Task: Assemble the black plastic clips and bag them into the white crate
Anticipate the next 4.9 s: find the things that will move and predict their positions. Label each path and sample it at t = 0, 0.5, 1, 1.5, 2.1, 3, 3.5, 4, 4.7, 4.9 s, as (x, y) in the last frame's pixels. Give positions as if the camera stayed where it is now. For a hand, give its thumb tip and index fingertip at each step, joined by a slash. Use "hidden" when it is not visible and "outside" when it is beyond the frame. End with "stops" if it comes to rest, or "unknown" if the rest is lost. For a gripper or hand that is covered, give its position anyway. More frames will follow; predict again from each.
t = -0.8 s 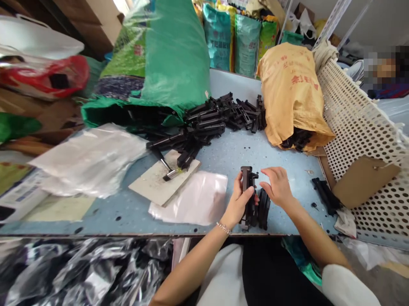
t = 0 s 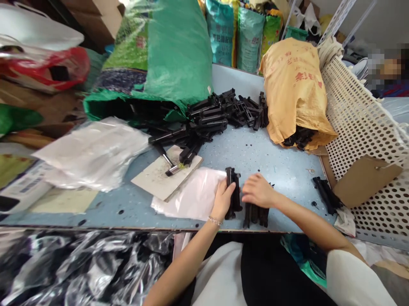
black plastic clip: (232, 192) (249, 204) stops
black plastic clip: hidden (259, 123) (247, 188) (237, 188) (243, 206) stops
black plastic clip: hidden hidden hidden hidden (248, 111) (247, 203) (231, 194) (235, 195) (243, 205) (246, 206)
left hand: (237, 184)/(237, 181) (243, 191)/(240, 179) (253, 184)/(251, 185) (239, 182)/(241, 178) (239, 200)/(238, 187) (249, 193)/(247, 182) (230, 185)/(231, 178) (234, 186)/(234, 179) (247, 212)/(242, 185) (250, 219)/(245, 187)
right hand: (240, 190)/(246, 190) (259, 130)/(261, 134) (261, 182)/(257, 177) (241, 220)/(244, 211) (245, 121)/(250, 117) (255, 177)/(256, 182) (240, 219)/(242, 211) (241, 224)/(244, 216) (250, 201)/(254, 200) (257, 202)/(256, 216)

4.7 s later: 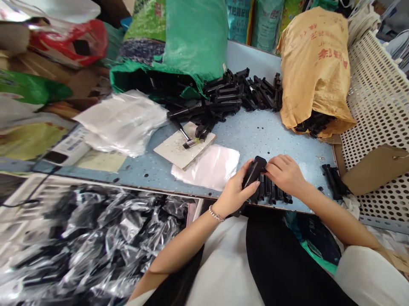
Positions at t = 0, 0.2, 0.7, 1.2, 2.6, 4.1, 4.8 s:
black plastic clip: (254, 177) (257, 177) (261, 183) (260, 185) (250, 187) (239, 177) (258, 170)
left hand: (257, 182)/(254, 159) (260, 188)/(257, 161) (262, 197)/(261, 166) (261, 200)/(260, 167) (257, 182)/(248, 168) (244, 169)/(240, 164) (231, 172)/(227, 175)
right hand: (261, 172)/(264, 174) (269, 172)/(265, 187) (272, 176)/(272, 195) (271, 179)/(271, 198) (259, 170)/(260, 183) (273, 185)/(275, 175) (258, 184)/(256, 181)

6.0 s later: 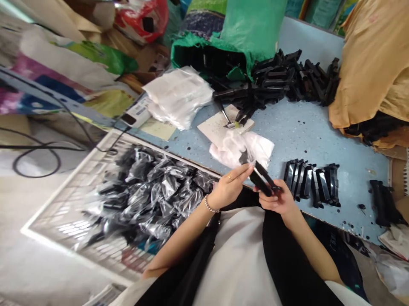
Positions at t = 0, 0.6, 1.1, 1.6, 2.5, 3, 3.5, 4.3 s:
black plastic clip: (305, 181) (305, 181) (305, 181) (305, 181) (305, 181) (305, 181) (291, 177) (276, 178)
black plastic clip: (291, 177) (291, 177) (291, 177) (284, 181) (273, 175) hidden hidden hidden
black plastic clip: (259, 175) (220, 182) hidden hidden hidden hidden hidden hidden
clear plastic bag: (242, 151) (219, 176) hidden hidden hidden hidden hidden hidden
clear plastic bag: hidden hidden hidden (246, 151) (257, 158) hidden hidden hidden
left hand: (242, 182)/(256, 172) (221, 210)/(230, 200) (167, 191)/(155, 197) (262, 164)/(260, 165) (256, 178)/(270, 167) (212, 209)/(217, 200) unknown
right hand: (270, 178)/(262, 190) (233, 220)/(227, 196) (271, 195)/(265, 190) (290, 171)/(277, 167) (281, 179)/(271, 185) (290, 191)/(279, 178) (286, 188)/(301, 176) (283, 179)/(268, 182)

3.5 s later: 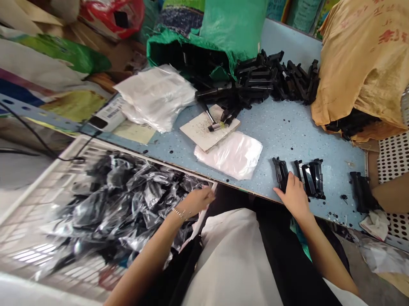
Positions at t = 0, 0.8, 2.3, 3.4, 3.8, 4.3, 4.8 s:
black plastic clip: (306, 178) (306, 178) (306, 178) (282, 178) (267, 176) (263, 173) (259, 167)
black plastic clip: (281, 174) (266, 176) (221, 190) hidden hidden hidden hidden
clear plastic bag: (231, 156) (234, 152) (219, 182) hidden hidden hidden hidden
clear plastic bag: hidden hidden (233, 156) (235, 152) (235, 152) (234, 152) (258, 165)
right hand: (276, 186)/(290, 172) (273, 177)/(258, 181) (232, 228)/(227, 199) (287, 181)/(273, 184) (272, 175)/(258, 179) (267, 172)/(253, 179) (252, 193)/(250, 182)

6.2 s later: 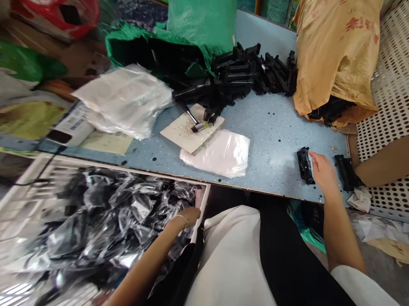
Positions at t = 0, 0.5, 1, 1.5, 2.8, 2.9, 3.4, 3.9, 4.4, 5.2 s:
black plastic clip: (305, 166) (285, 165) (253, 168) (252, 164) hidden hidden hidden hidden hidden hidden
clear plastic bag: (219, 154) (221, 151) (221, 150) (231, 150) hidden hidden hidden hidden hidden hidden
black plastic clip: hidden hidden hidden hidden hidden hidden hidden hidden (306, 128) (272, 150)
left hand: (214, 207)/(213, 202) (236, 157)/(237, 160) (230, 157)/(237, 153) (236, 171)/(249, 160) unknown
right hand: (312, 158)/(309, 152) (283, 173)/(280, 164) (262, 169)/(253, 172) (254, 163)/(245, 168) (259, 150)/(255, 148) (257, 134)/(254, 131) (242, 100)/(237, 75) (285, 118)/(290, 111) (305, 139)/(292, 140) (273, 157)/(271, 166)

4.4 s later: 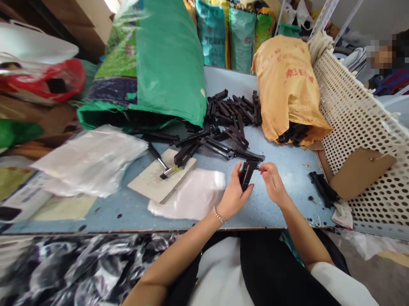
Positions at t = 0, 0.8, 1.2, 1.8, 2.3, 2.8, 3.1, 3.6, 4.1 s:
black plastic clip: (247, 174) (230, 193) (253, 224) stops
black plastic clip: (249, 156) (249, 156) (244, 165) (240, 196) (227, 200) (231, 205) (234, 210) (242, 223) (242, 223)
black plastic clip: hidden hidden hidden (241, 151) (241, 151) (243, 190) (247, 197) (241, 198) (226, 192)
left hand: (252, 185)/(239, 163) (239, 186)/(236, 176) (242, 181)/(240, 170) (244, 183)/(245, 180) (230, 190)/(222, 182) (234, 175)/(237, 170) (237, 181)/(239, 173) (241, 191)/(247, 189) (229, 186)/(220, 179)
right hand: (264, 172)/(257, 172) (245, 190)/(247, 198) (251, 166)/(247, 172) (256, 179)/(252, 186) (242, 169)/(239, 162) (249, 187)/(245, 193) (249, 185)/(249, 175) (249, 181)/(252, 180) (230, 199)/(234, 200)

